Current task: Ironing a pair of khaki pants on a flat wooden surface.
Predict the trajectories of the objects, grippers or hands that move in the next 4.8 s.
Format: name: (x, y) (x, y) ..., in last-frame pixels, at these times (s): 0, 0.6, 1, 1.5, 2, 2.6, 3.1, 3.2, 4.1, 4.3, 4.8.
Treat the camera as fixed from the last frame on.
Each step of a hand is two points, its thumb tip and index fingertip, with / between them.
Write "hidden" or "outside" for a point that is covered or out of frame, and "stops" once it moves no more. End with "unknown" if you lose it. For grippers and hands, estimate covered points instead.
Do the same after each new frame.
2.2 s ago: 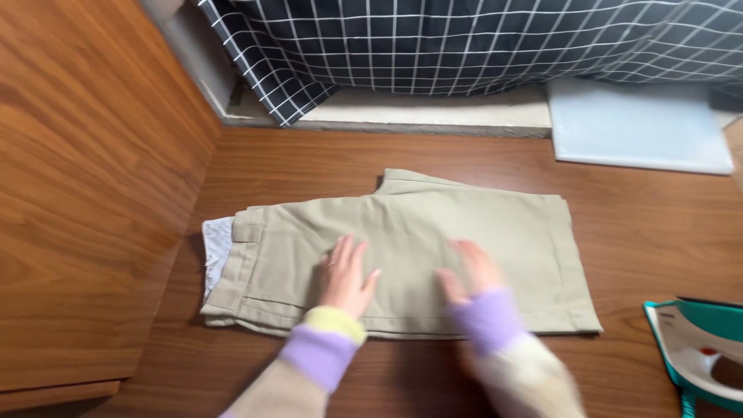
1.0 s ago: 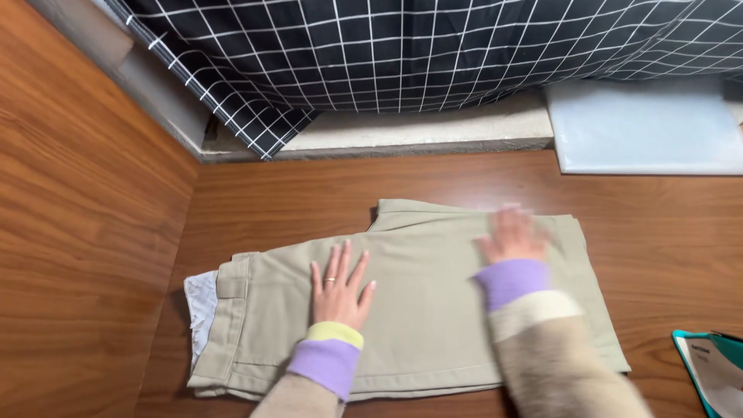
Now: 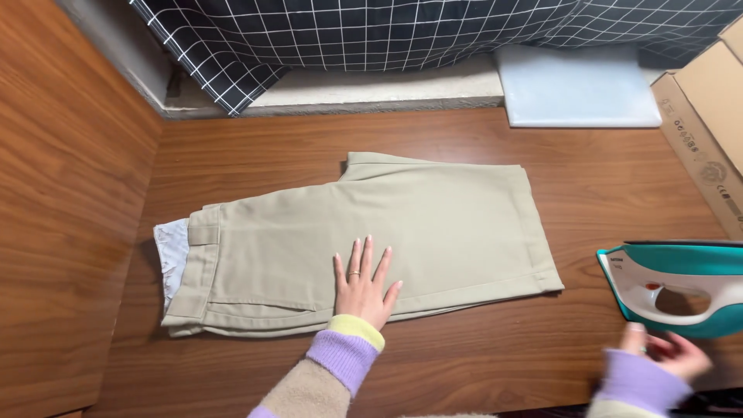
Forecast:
teal and white clothes iron: (683, 286) (595, 254) (426, 285) (416, 229) (403, 263) (384, 285) (367, 238) (362, 255) (332, 291) (327, 299) (329, 275)
left hand: (399, 283)/(386, 247) (398, 317)/(386, 277) (348, 244)/(346, 229) (341, 247)/(337, 227) (341, 247)/(336, 227) (337, 249)/(335, 230) (284, 260)/(267, 243) (284, 263)/(268, 245) (284, 266)/(269, 245) (281, 266)/(267, 246) (271, 268)/(255, 247)
right hand: (639, 329)/(678, 336) (615, 260)/(627, 241) (463, 286)/(436, 255) (423, 217)/(446, 195) (428, 249)/(428, 225) (417, 274)/(411, 252) (379, 211)/(406, 209) (380, 233)/(389, 213) (364, 270)/(360, 253) (360, 276)/(359, 255) (337, 256)/(346, 232)

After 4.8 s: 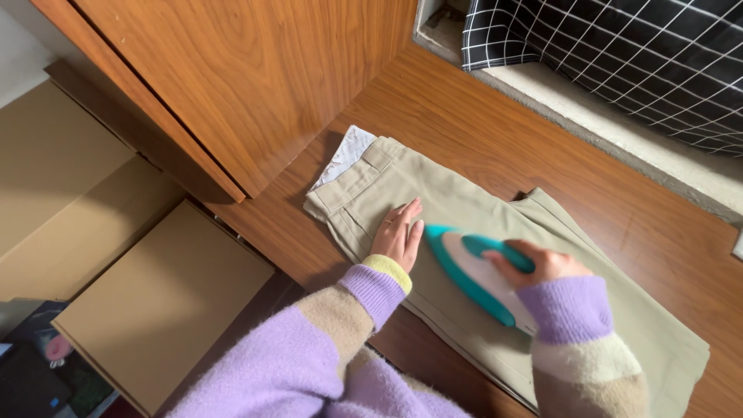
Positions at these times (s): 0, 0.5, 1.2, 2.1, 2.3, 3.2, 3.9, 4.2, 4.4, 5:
teal and white clothes iron: (485, 272) (489, 249) (458, 249) (452, 218) (437, 236) (412, 229) (402, 219) (408, 196) (393, 210) (382, 205)
left hand: (420, 224)/(419, 198) (392, 209)/(381, 187) (383, 213)/(372, 188) (381, 210)/(369, 187) (381, 211)/(370, 187) (365, 205)/(335, 181) (368, 206)/(336, 181) (368, 204)/(337, 179) (368, 203)/(336, 179) (367, 206)/(331, 182)
right hand: (485, 260)/(503, 247) (493, 224)/(514, 227) (464, 228)/(477, 220) (456, 193)/(475, 184) (440, 220)/(450, 204) (416, 210)/(425, 192) (406, 195)/(418, 181) (409, 170)/(434, 163) (396, 192)/(407, 175) (386, 185)/(402, 171)

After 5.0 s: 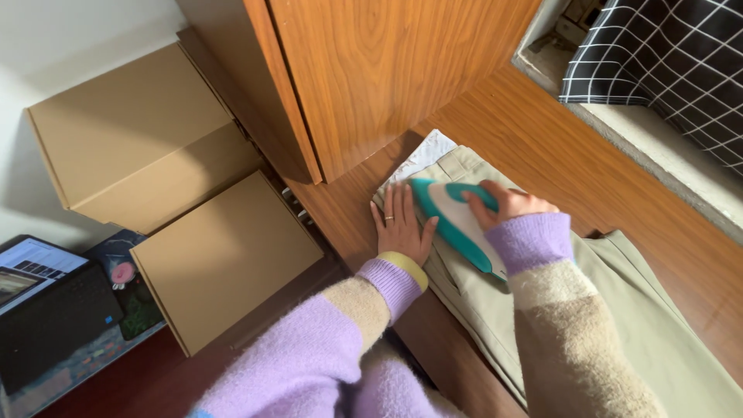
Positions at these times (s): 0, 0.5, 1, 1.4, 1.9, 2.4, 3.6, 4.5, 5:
teal and white clothes iron: (459, 221) (466, 205) (461, 198) (449, 226) (522, 241) (515, 285) (615, 327) (640, 365) (607, 404)
left hand: (438, 218)/(408, 187) (443, 222)/(413, 190) (441, 222)/(413, 190) (442, 224)/(409, 186) (443, 219)/(422, 183) (448, 233)/(446, 200) (450, 243)/(451, 212) (534, 293)/(533, 260) (534, 296)/(533, 256)
right hand: (469, 201)/(486, 192) (475, 177)/(497, 179) (470, 169)/(496, 177) (447, 204)/(462, 197) (534, 211)/(554, 212) (520, 267)/(536, 251) (640, 301)/(662, 316) (666, 344)/(696, 357) outside/(640, 394)

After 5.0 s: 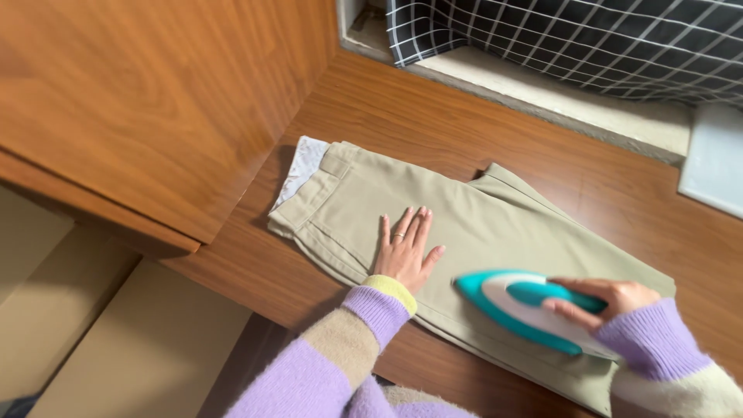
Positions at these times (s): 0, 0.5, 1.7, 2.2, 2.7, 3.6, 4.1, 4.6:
teal and white clothes iron: (532, 309) (582, 265) (602, 335) (614, 311) (621, 325) (617, 305) (616, 381) (637, 332)
left hand: (441, 247)/(427, 211) (445, 250)/(430, 213) (511, 278)/(513, 241) (511, 276)/(512, 240) (512, 276)/(515, 239) (543, 322)/(553, 281) stops
right hand: (551, 312)/(553, 286) (598, 236)/(624, 245) (614, 344)/(620, 318) (637, 304)/(660, 318) (630, 321)/(652, 297) (654, 291)/(675, 286) (645, 377)/(668, 369) (679, 319)/(702, 317)

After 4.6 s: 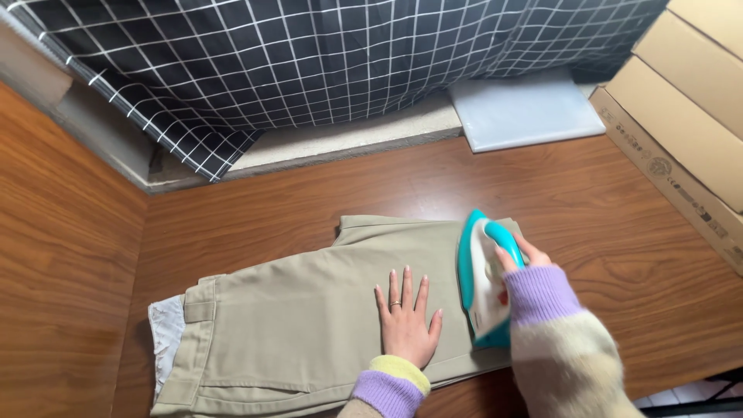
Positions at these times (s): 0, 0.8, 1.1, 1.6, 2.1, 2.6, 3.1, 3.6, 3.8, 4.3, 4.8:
teal and white clothes iron: (489, 276) (510, 261) (546, 313) (497, 352) (471, 278) (458, 324) (438, 275) (419, 289) (411, 265) (393, 311) (361, 318)
left hand: (440, 312)/(422, 276) (441, 313)/(422, 277) (441, 312)/(423, 276) (389, 303)/(374, 280) (372, 323)/(352, 297) (370, 323)/(352, 297) (367, 321)/(349, 296) (317, 322)/(302, 301) (314, 323)/(299, 304) (313, 322)/(298, 303) (281, 333)/(267, 319)
right hand: (499, 251)/(514, 236) (524, 237)/(542, 223) (566, 302)/(578, 280) (531, 369)/(512, 330) (476, 264)/(488, 243) (479, 322)/(469, 294) (440, 261)/(450, 241) (421, 272)/(430, 255) (414, 243)/(428, 236) (402, 297)/(399, 277) (375, 304)/(365, 283)

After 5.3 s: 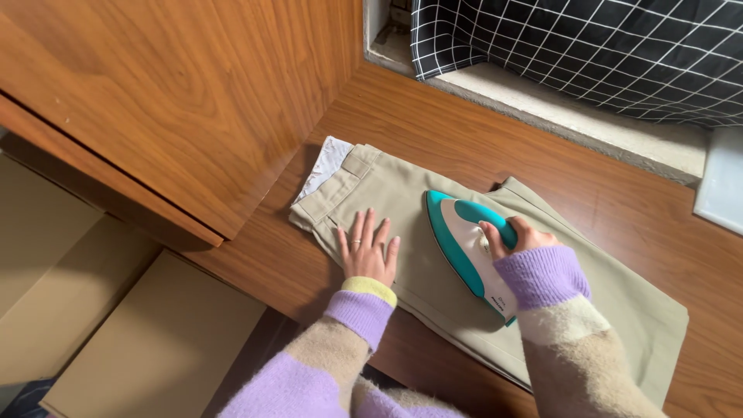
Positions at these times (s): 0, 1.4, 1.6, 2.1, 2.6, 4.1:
teal and white clothes iron: (471, 248) (406, 224) (399, 231) (387, 216) (362, 203) (588, 410)
left hand: (397, 238)/(388, 221) (364, 234)/(334, 209) (340, 231)/(312, 211) (337, 233)/(298, 215) (329, 238)/(295, 216) (479, 301)/(474, 261)
right hand: (484, 230)/(498, 230) (407, 198)/(423, 187) (401, 215)/(408, 191) (388, 200)/(398, 178) (362, 188)/(374, 169) outside/(640, 413)

